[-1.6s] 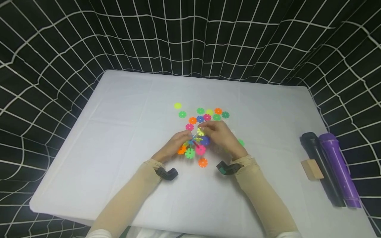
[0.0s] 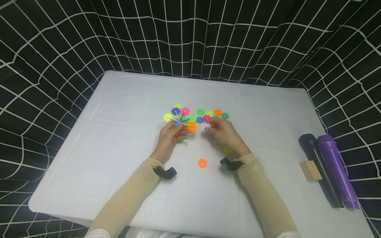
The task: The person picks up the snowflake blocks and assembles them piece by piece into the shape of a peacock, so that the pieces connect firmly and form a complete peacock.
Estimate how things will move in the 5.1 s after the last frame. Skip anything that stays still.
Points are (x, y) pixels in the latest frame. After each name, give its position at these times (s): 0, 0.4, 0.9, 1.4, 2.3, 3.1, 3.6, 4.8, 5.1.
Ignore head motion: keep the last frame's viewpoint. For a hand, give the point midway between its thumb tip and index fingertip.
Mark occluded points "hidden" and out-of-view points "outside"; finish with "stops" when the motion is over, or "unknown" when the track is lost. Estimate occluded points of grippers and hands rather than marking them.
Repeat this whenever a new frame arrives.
white snowflake block: (205, 126) (200, 126) (199, 126) (196, 128) (193, 135) (195, 140) (194, 137) stops
white snowflake block: hidden hidden hidden hidden hidden (205, 134) (198, 130) stops
right hand: (210, 127) (204, 130) (203, 130) (200, 131) (208, 135) (212, 134) (203, 132) stops

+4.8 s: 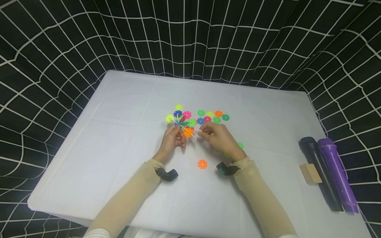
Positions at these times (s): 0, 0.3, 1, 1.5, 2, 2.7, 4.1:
yellow snowflake block: (170, 118) (169, 118) (168, 117) (168, 115) (174, 114) (177, 115) (177, 116)
white snowflake block: (193, 139) (193, 139) (188, 139) (185, 140) (185, 143) stops
white snowflake block: (198, 131) (197, 131) (193, 133) (190, 134) (189, 139) stops
right hand: (202, 134) (202, 134) (198, 136) (194, 138) (216, 136) (221, 135) (203, 130)

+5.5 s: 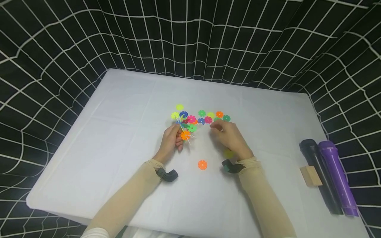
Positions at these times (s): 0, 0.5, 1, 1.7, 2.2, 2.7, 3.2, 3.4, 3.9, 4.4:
white snowflake block: (192, 137) (193, 137) (193, 137) (194, 138) (197, 139) (200, 133) stops
white snowflake block: hidden (217, 150) (203, 127) (201, 126) (202, 127) (202, 121) stops
white snowflake block: hidden hidden hidden hidden hidden hidden hidden (224, 133) (205, 129) (205, 129)
right hand: (213, 131) (219, 144) (206, 131) (204, 131) (206, 128) (217, 129) (230, 133) (228, 135) (208, 133) (207, 132)

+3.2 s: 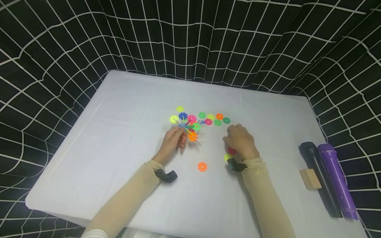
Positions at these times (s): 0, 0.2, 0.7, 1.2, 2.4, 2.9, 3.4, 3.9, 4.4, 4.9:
multicolored snowflake block assembly: (187, 126) (188, 126) (188, 126) (189, 128) (187, 126) (187, 126) (190, 127) (193, 130) (196, 136) (196, 136)
yellow snowflake block: (174, 120) (174, 119) (175, 120) (175, 121) (174, 120) (175, 118) (177, 119) (182, 121) (187, 123) (187, 123)
white snowflake block: hidden hidden hidden hidden hidden hidden (194, 145) (196, 150) (195, 157) (195, 157)
white snowflake block: (200, 136) (201, 136) (201, 137) (201, 138) (199, 138) (197, 138) (198, 141) (200, 146) (200, 154) (200, 154)
white snowflake block: hidden (224, 135) (206, 130) (205, 130) (202, 130) (202, 130) (204, 132) (206, 137) (209, 145) (208, 145)
pink snowflake block: (232, 151) (232, 151) (232, 151) (232, 151) (232, 151) (232, 151) (228, 141) (227, 134) (212, 127) (212, 128)
left hand: (189, 133) (189, 133) (189, 133) (190, 134) (187, 133) (185, 132) (187, 133) (191, 136) (193, 140) (193, 140)
right hand: (230, 135) (228, 137) (209, 135) (207, 133) (202, 133) (222, 131) (231, 138) (228, 135) (217, 129) (217, 129)

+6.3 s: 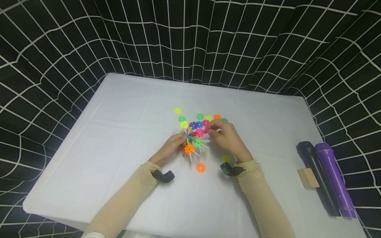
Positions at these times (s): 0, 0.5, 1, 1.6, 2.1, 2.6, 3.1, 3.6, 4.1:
multicolored snowflake block assembly: (193, 138) (191, 137) (192, 138) (188, 130) (189, 131) (190, 132) stops
white snowflake block: (190, 157) (188, 156) (188, 157) (189, 149) (189, 150) (189, 150) (189, 151) (188, 155) (187, 152)
white snowflake block: (196, 154) (194, 152) (194, 154) (195, 144) (194, 145) (195, 146) (194, 147) (194, 151) (192, 148)
white snowflake block: (204, 147) (202, 146) (202, 147) (201, 136) (201, 138) (202, 139) (201, 139) (203, 144) (200, 143)
pink snowflake block: (206, 131) (203, 132) (203, 132) (199, 120) (200, 122) (202, 123) (202, 122) hidden hidden
orange snowflake block: (201, 168) (201, 168) (201, 168) (201, 169) (201, 145) (204, 144) (205, 127) (204, 131) (201, 131)
right hand: (211, 131) (209, 132) (209, 132) (204, 158) (204, 145) (206, 146) (208, 131) (206, 134) (204, 135)

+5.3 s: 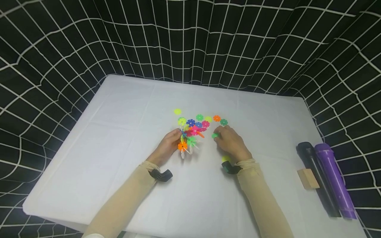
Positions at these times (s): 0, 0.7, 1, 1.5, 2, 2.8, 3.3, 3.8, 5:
yellow snowflake block: (182, 122) (186, 124) (187, 125) (188, 126) (188, 126) (187, 125) (187, 125) (188, 125) (190, 128)
white snowflake block: (196, 147) (198, 153) (199, 153) (198, 153) (197, 153) (198, 152) (197, 153) (197, 154) (197, 157)
pink snowflake block: (202, 130) (207, 137) (206, 138) (206, 140) (205, 141) (206, 138) (206, 139) (206, 140) (207, 144)
orange snowflake block: (201, 135) (204, 143) (203, 144) (203, 145) (201, 145) (203, 143) (203, 144) (203, 145) (203, 149)
light green snowflake block: (215, 136) (210, 132) (207, 132) (206, 134) (204, 137) (203, 134) (204, 134) (205, 135) (206, 139)
dark green snowflake block: (224, 122) (224, 122) (224, 122) (224, 122) (224, 122) (219, 130) (216, 135) (212, 140) (206, 132)
left hand: (188, 134) (188, 139) (189, 139) (189, 139) (189, 139) (189, 138) (189, 139) stops
right hand: (219, 135) (214, 131) (210, 134) (210, 135) (207, 137) (220, 128) (221, 135) (215, 140) (210, 132)

